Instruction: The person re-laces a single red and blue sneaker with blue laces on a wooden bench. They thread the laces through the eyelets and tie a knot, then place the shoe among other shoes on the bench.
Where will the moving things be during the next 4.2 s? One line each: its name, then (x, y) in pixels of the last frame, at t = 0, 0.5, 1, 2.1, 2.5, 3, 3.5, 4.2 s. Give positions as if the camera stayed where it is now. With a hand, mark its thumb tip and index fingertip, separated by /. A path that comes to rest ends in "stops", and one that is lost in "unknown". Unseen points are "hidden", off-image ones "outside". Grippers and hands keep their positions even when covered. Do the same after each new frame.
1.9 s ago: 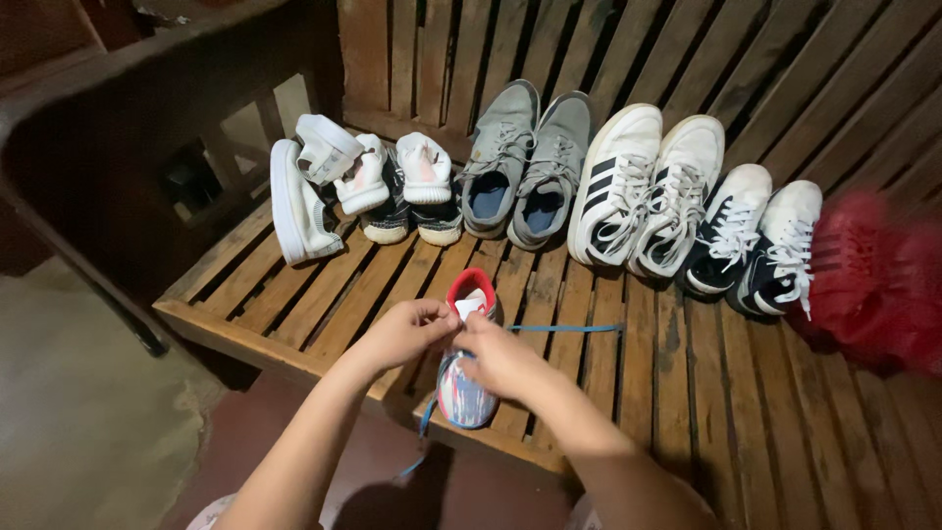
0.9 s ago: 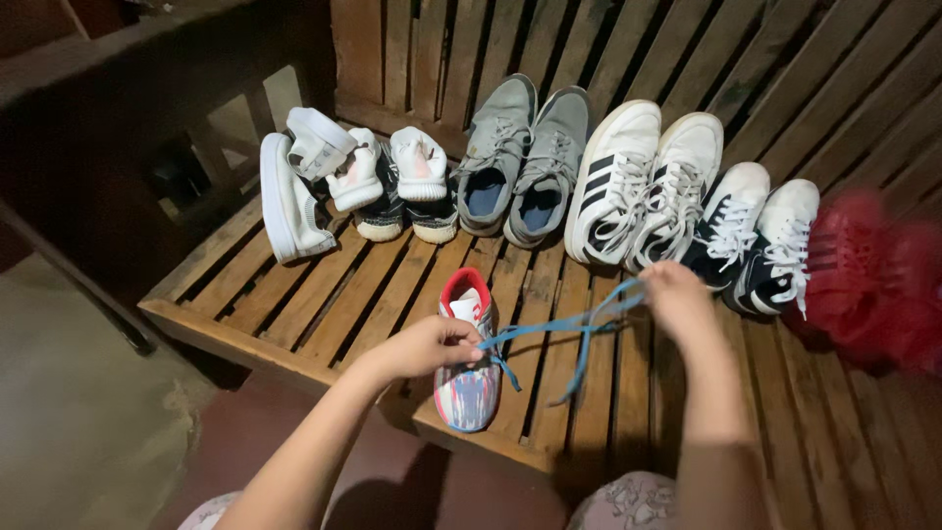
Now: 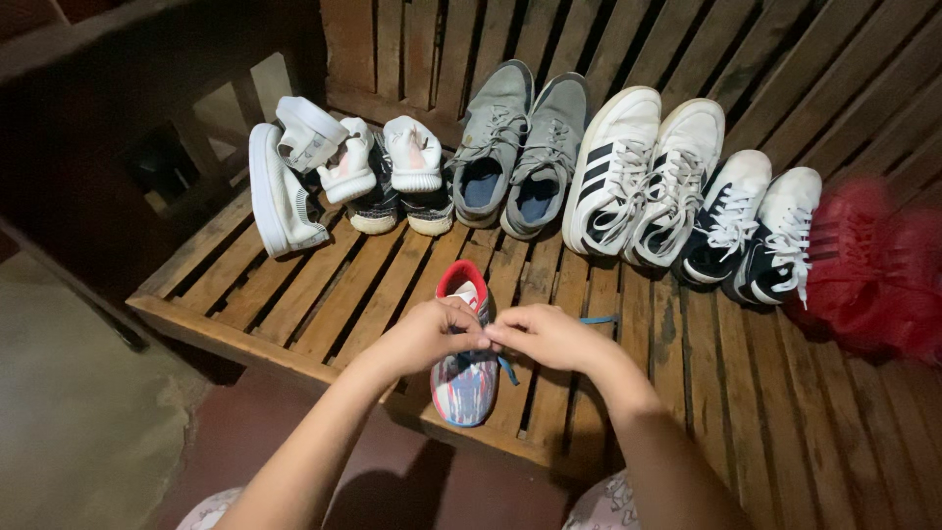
blue shoelace: (497, 353) (497, 332) (490, 339) (491, 339) (497, 355) (509, 372) (482, 343) (478, 346)
left hand: (486, 348)/(482, 344) (478, 335)/(476, 347) (477, 337)/(478, 342) (478, 344)/(477, 343) (472, 348)/(471, 328) (472, 351)/(470, 329) (473, 353)/(471, 334) (463, 339)/(466, 332)
right hand: (494, 331)/(499, 337) (523, 319)/(524, 314) (488, 329)/(492, 338) (501, 326)/(505, 339) (488, 335)/(489, 336) (486, 338)/(491, 344) (485, 341)/(486, 349) (485, 331)/(485, 332)

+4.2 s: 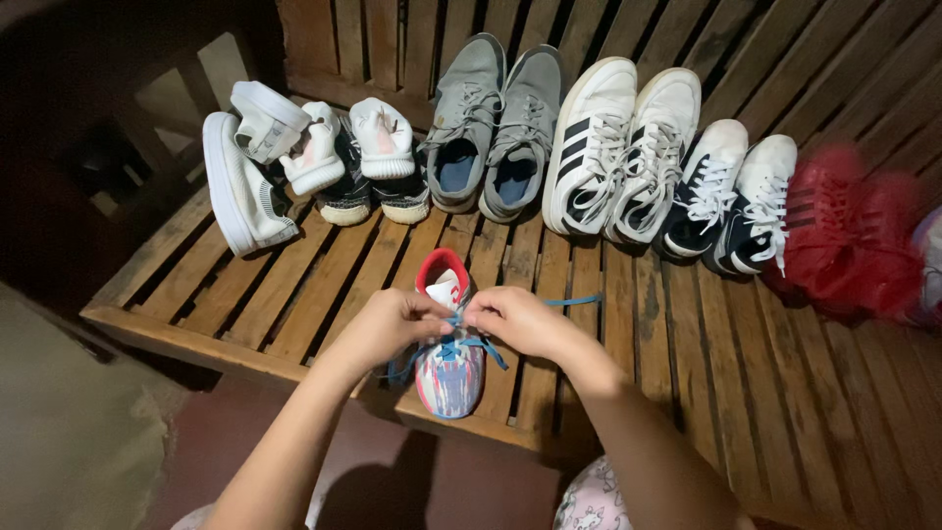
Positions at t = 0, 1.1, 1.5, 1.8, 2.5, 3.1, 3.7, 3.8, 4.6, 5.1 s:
blue shoelace: (464, 336) (470, 340) (471, 342) (470, 343) (519, 317) (519, 311) (486, 341) (484, 335) (475, 337) (500, 288)
left hand: (447, 330)/(451, 322) (450, 346)/(450, 339) (450, 343)/(450, 333) (456, 337)/(452, 329) (437, 334)/(450, 328) (422, 326)/(441, 328) (424, 328)/(442, 327) (426, 326)/(442, 326) (450, 353)/(454, 326) (444, 292)/(442, 299)
right hand: (469, 320)/(470, 320) (473, 328)/(468, 323) (476, 332)/(473, 327) (474, 334)/(476, 328) (598, 286)/(607, 289) (574, 272)/(574, 276) (471, 339)/(478, 334) (499, 319)/(503, 321) (480, 343)/(483, 343) (608, 217)/(585, 202)

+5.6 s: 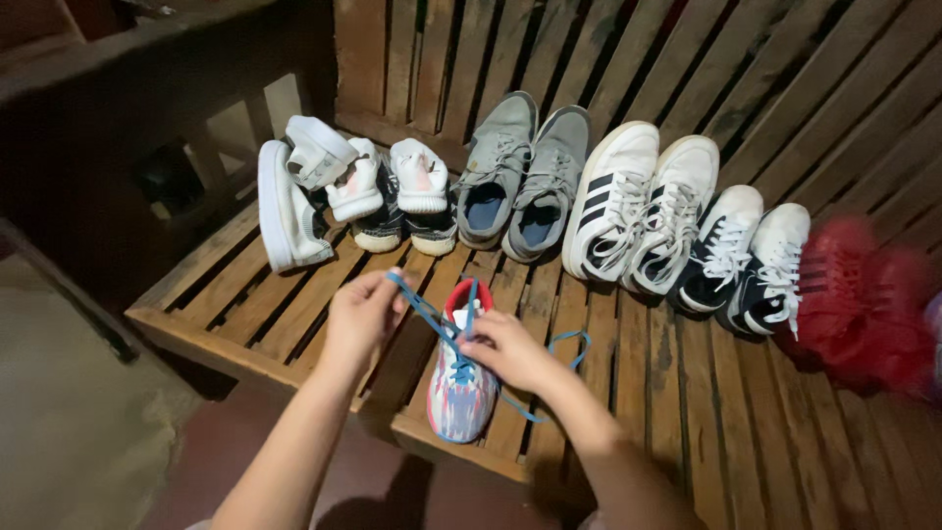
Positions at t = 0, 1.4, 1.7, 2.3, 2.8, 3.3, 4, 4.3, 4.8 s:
blue shoelace: (449, 336) (501, 320) (496, 316) (482, 307) (542, 344) (553, 365) (479, 367) (458, 355) (461, 360)
left hand: (393, 270)/(405, 292) (493, 353)/(487, 347) (490, 357)/(483, 333) (504, 332)/(498, 307) (511, 396)/(507, 385) (513, 449)/(506, 439) (435, 353)/(430, 342) stops
right hand: (465, 351)/(466, 343) (532, 274)/(516, 281) (520, 286)/(505, 291) (507, 290)/(490, 297) (579, 256)/(563, 261) (610, 243)/(589, 247) (467, 338)/(468, 332) (457, 345)/(459, 342) (459, 345)/(461, 344)

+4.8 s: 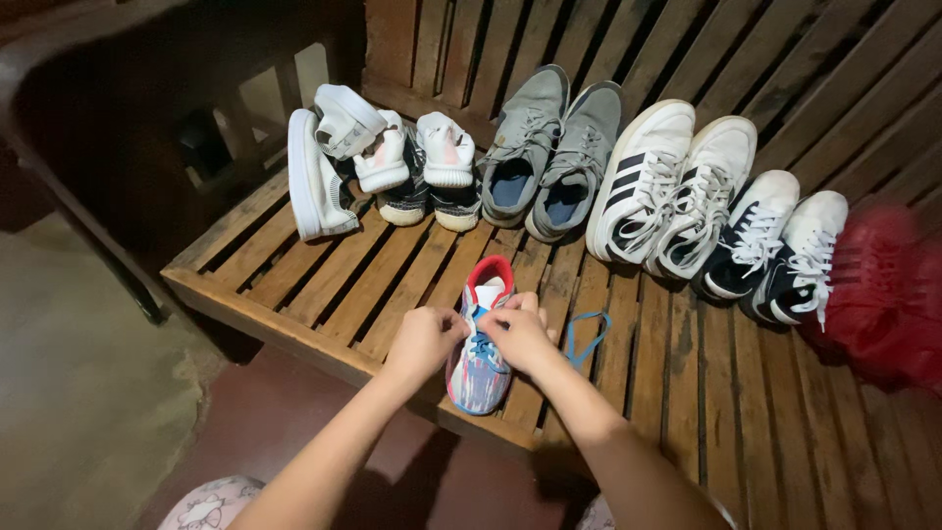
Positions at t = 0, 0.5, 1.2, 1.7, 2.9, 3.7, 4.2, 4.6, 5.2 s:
red and blue sneaker: (481, 339) (483, 340) (485, 334) (486, 335) (484, 334) (482, 311) (464, 331) (469, 334) (485, 351)
blue shoelace: (483, 342) (465, 328) (499, 332) (498, 335) (404, 312) (404, 312) (404, 312) (412, 328) (524, 303)
left hand: (464, 329)/(459, 325) (326, 251)/(309, 242) (436, 295)/(427, 286) (418, 299)/(404, 282) (466, 322)/(456, 327) (562, 366)/(579, 355) unknown
right hand: (482, 327)/(483, 326) (512, 321)/(505, 318) (522, 369)/(528, 358) (519, 351)/(522, 340) (501, 329)/(509, 325) (506, 313)/(509, 307) (484, 310)/(488, 303) (461, 351)/(462, 331) (555, 257)/(550, 253)

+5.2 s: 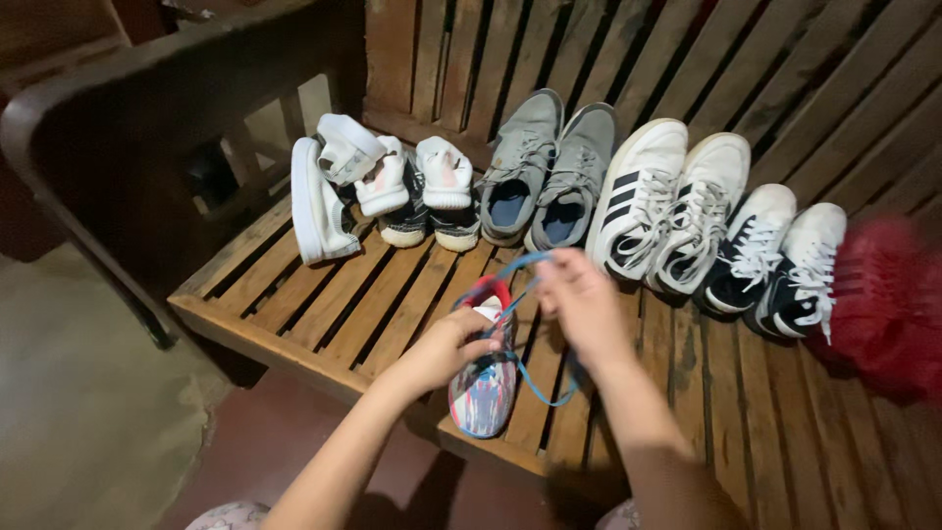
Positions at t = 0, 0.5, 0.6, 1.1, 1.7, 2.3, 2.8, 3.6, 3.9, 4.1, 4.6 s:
blue shoelace: (511, 309) (558, 352) (552, 360) (517, 322) (511, 334) (506, 319) (501, 316) (510, 337) (509, 345) (513, 345) (519, 344)
left hand: (492, 348)/(490, 335) (495, 330)/(489, 338) (498, 330)/(493, 338) (483, 336)/(479, 320) (485, 328)/(477, 322) (469, 329)/(464, 322) (463, 334)/(454, 324) (480, 329)/(478, 322) (469, 335)/(466, 329) (475, 342)/(476, 339) (482, 334)/(481, 331)
right hand: (548, 269)/(543, 265) (600, 310)/(611, 286) (545, 312)/(543, 294) (508, 315)/(513, 335) (499, 316)/(500, 320) (505, 322)/(508, 327) (511, 318)/(514, 324) (505, 320)/(500, 317) (504, 337)/(502, 334) (498, 344)/(497, 339) (508, 335)/(510, 333)

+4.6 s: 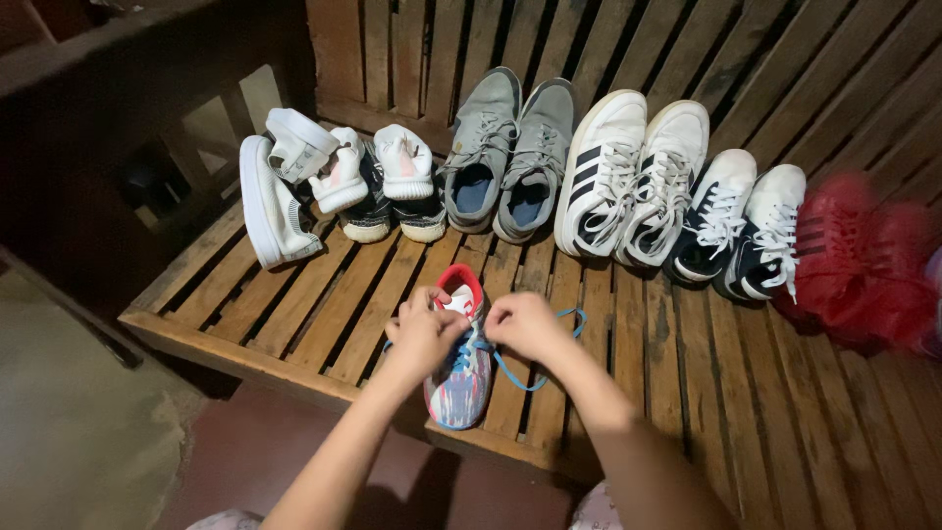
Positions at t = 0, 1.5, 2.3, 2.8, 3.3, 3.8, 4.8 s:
blue shoelace: (481, 346) (490, 292) (438, 334) (439, 342) (483, 287) (489, 286) (426, 282)
left hand: (464, 329)/(462, 326) (485, 305)/(492, 302) (375, 286)/(373, 300) (360, 321)/(362, 325) (464, 303)/(472, 261) (480, 320)/(475, 309) (321, 228)/(338, 236)
right hand: (490, 328)/(492, 326) (510, 289)/(493, 268) (487, 344)/(497, 335) (491, 341)/(495, 338) (483, 346)/(463, 309) (500, 296)/(519, 228) (494, 307)/(489, 319)

